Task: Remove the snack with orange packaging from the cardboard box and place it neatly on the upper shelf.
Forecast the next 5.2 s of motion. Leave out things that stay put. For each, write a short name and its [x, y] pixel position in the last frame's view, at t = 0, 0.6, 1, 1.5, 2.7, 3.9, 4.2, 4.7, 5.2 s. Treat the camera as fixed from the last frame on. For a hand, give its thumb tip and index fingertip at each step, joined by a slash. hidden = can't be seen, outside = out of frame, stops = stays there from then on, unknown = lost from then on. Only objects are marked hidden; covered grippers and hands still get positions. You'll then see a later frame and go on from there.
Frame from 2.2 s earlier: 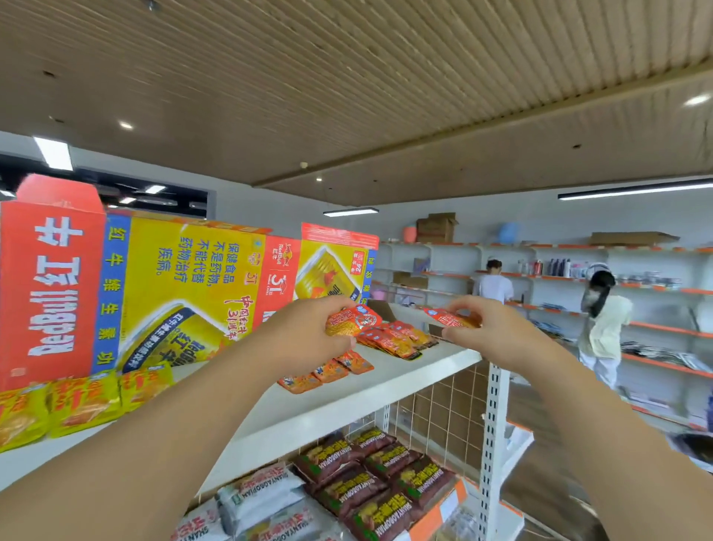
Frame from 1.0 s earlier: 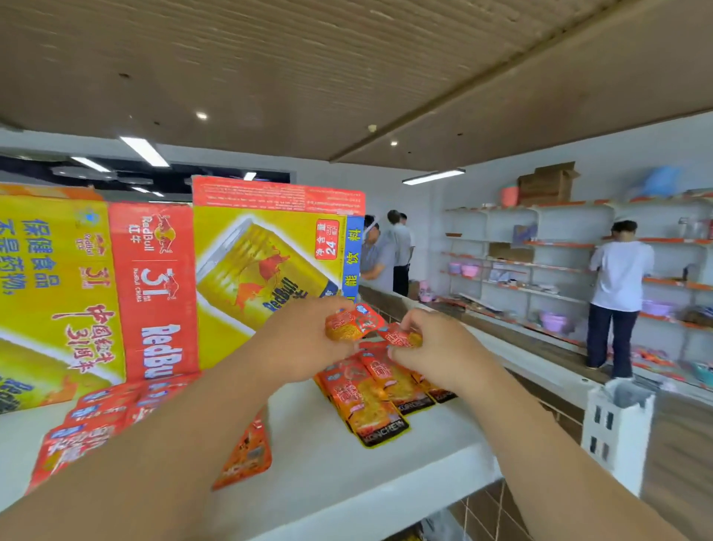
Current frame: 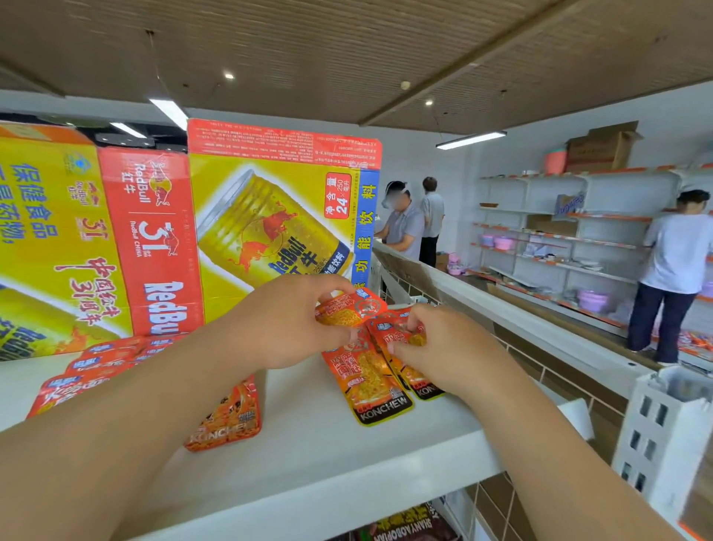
orange snack packet: [350, 308] [338, 304] [338, 303] [333, 299] [345, 302] [352, 333] [356, 340] stops
orange snack packet: [398, 332] [392, 332] [395, 336] [388, 343] [394, 339] [442, 322] [440, 331] stops
left hand: [358, 332]/[361, 291] [345, 322]/[345, 289] [347, 323]/[346, 290] [341, 319]/[337, 282] [354, 322]/[352, 286] [372, 342]/[388, 314] [371, 349]/[392, 320] stops
right hand: [387, 340]/[410, 333] [382, 343]/[389, 314] [384, 355]/[390, 330] [360, 423]/[342, 361] [360, 354]/[364, 326] [424, 328]/[457, 322] [424, 337]/[457, 326] [428, 333]/[451, 320] [433, 331]/[453, 320]

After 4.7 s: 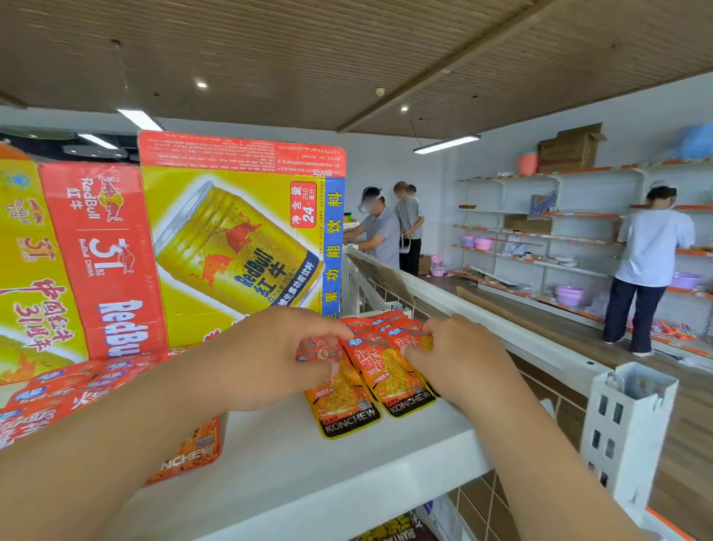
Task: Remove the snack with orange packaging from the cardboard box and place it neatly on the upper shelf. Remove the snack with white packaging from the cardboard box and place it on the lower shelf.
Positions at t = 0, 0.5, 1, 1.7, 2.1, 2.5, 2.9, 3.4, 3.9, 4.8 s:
orange snack packet: [410, 338] [415, 338] [394, 343] hidden hidden hidden hidden hidden hidden hidden
left hand: [337, 363]/[357, 333] [337, 362]/[358, 333] [333, 355]/[353, 320] outside unknown
right hand: [399, 340]/[423, 325] [403, 338]/[424, 325] [365, 353]/[365, 319] outside unknown

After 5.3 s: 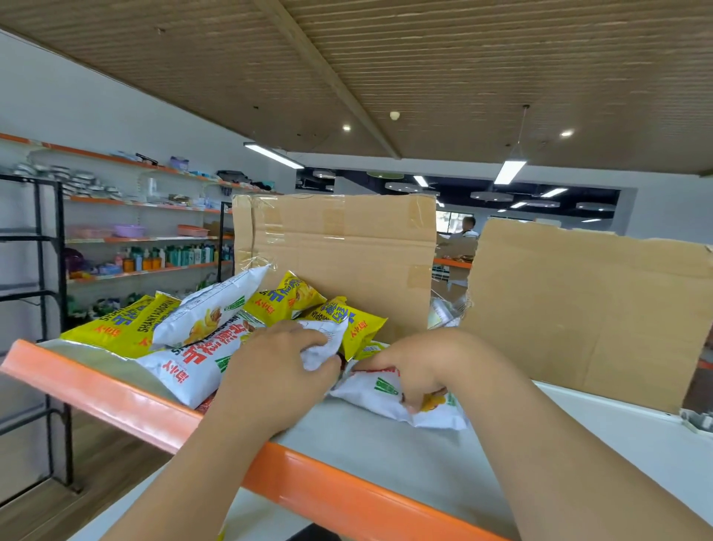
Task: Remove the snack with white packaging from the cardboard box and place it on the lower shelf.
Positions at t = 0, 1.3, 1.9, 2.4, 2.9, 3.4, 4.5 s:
white yam chip bag: [396, 398] [456, 405] [508, 401] [520, 403] [524, 405] [623, 401] hidden
white yam chip bag: [317, 342] [375, 401] [420, 357] [441, 386] [429, 386] [481, 381] hidden
left hand: [337, 360]/[331, 343] [336, 392]/[375, 360] [418, 333]/[408, 347] [455, 418]/[453, 379] [432, 409]/[445, 358] [482, 401]/[509, 350] unknown
right hand: [410, 407]/[351, 365] [492, 437]/[440, 386] [523, 415]/[497, 407] [536, 423]/[502, 394] [540, 427]/[512, 400] [642, 425]/[632, 395] unknown

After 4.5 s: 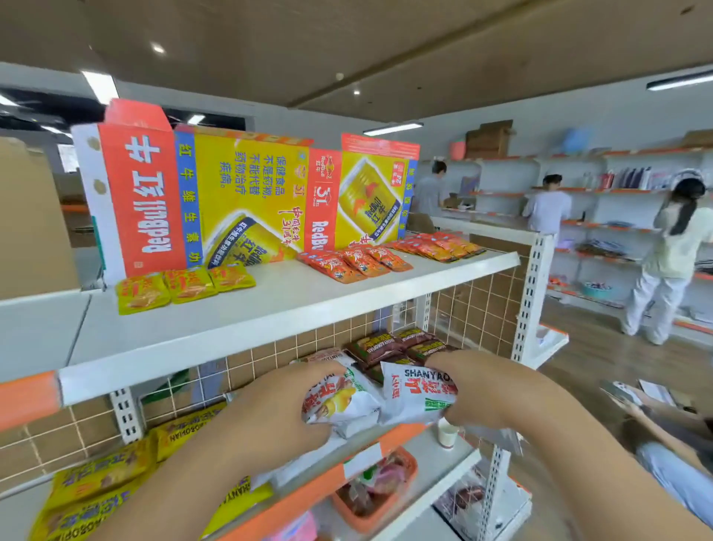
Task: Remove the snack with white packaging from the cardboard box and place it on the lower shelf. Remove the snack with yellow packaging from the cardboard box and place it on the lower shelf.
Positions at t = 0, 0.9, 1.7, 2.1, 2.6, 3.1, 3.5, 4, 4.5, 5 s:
white yam chip bag: [429, 396] [355, 391] [333, 385] [336, 385] [340, 383] [341, 383] [343, 383] [343, 383] hidden hidden
white yam chip bag: [334, 404] [304, 404] [284, 408] [284, 409] [285, 409] [285, 409] [283, 411] [283, 411] [283, 411] hidden
left hand: [331, 428]/[349, 367] [298, 420]/[307, 382] [314, 409]/[297, 394] [318, 416]/[297, 397] [317, 417]/[297, 395] [317, 419]/[297, 398] [320, 414]/[299, 387] [267, 447]/[231, 428] outside unknown
right hand: [446, 412]/[438, 388] [370, 398]/[356, 372] [347, 385]/[326, 370] [336, 398]/[323, 376] [323, 410]/[315, 378] [325, 406]/[316, 379] [323, 409]/[315, 379] [281, 424]/[266, 394] outside unknown

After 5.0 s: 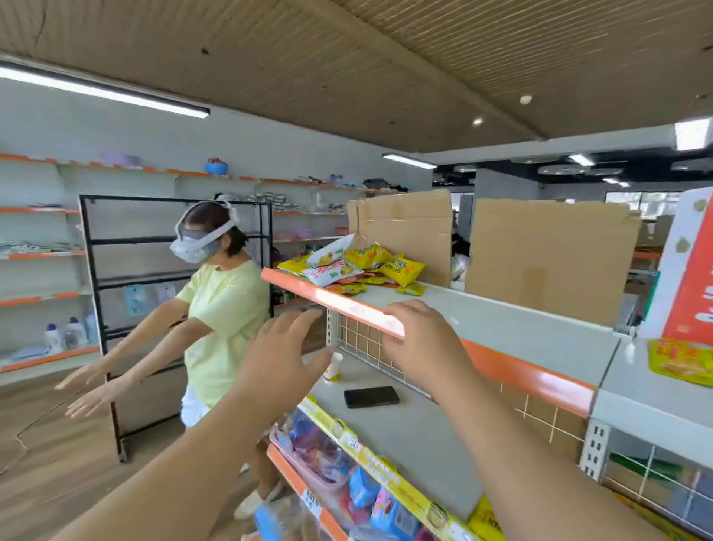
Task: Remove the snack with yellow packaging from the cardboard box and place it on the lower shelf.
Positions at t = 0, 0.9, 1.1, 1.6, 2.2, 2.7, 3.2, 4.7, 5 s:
yellow yam chip bag: [401, 269] [401, 270] [405, 274] [418, 287] [472, 308] [461, 309] [460, 311] [529, 327] [532, 330]
small yellow snack packet: [410, 289] [410, 289] [410, 289] [408, 290] [462, 310] [482, 311] [500, 315] [437, 299] [436, 301]
left hand: [330, 345]/[318, 311] [406, 267]/[407, 250] [400, 257]/[408, 247] [395, 266]/[401, 269] [453, 276]/[452, 285] [459, 277]/[466, 284] [443, 290]/[460, 291] [442, 289]/[445, 286] [435, 299]/[439, 290]
right hand: [388, 338]/[383, 314] [438, 253]/[436, 250] [433, 260]/[434, 260] [411, 296]/[415, 298] [460, 300]/[471, 295] [481, 313]/[485, 296] [484, 319]/[496, 310] [491, 316]/[496, 298] [485, 319]/[494, 306]

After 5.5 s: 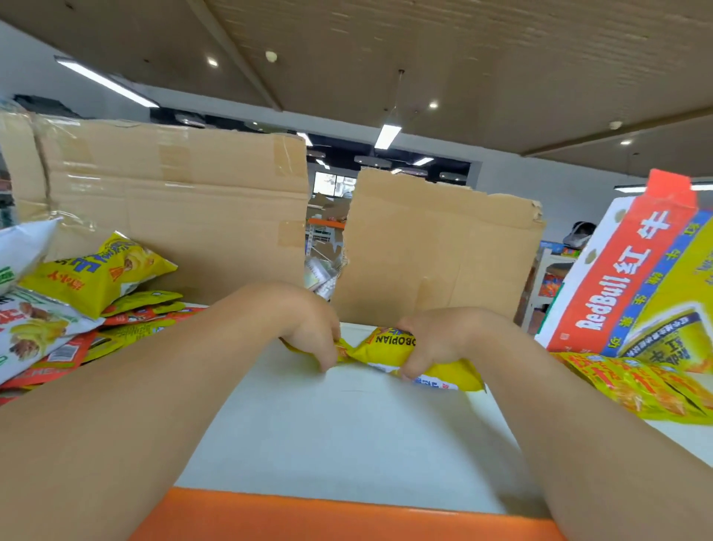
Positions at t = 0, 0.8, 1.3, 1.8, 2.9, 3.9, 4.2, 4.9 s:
yellow yam chip bag: [412, 359] outside outside outside [453, 526] [460, 533] stops
small yellow snack packet: [323, 349] outside outside outside outside outside outside outside
left hand: [330, 364]/[326, 343] outside outside outside outside outside outside outside
right hand: [400, 378]/[396, 347] outside outside outside outside/[444, 492] outside outside outside

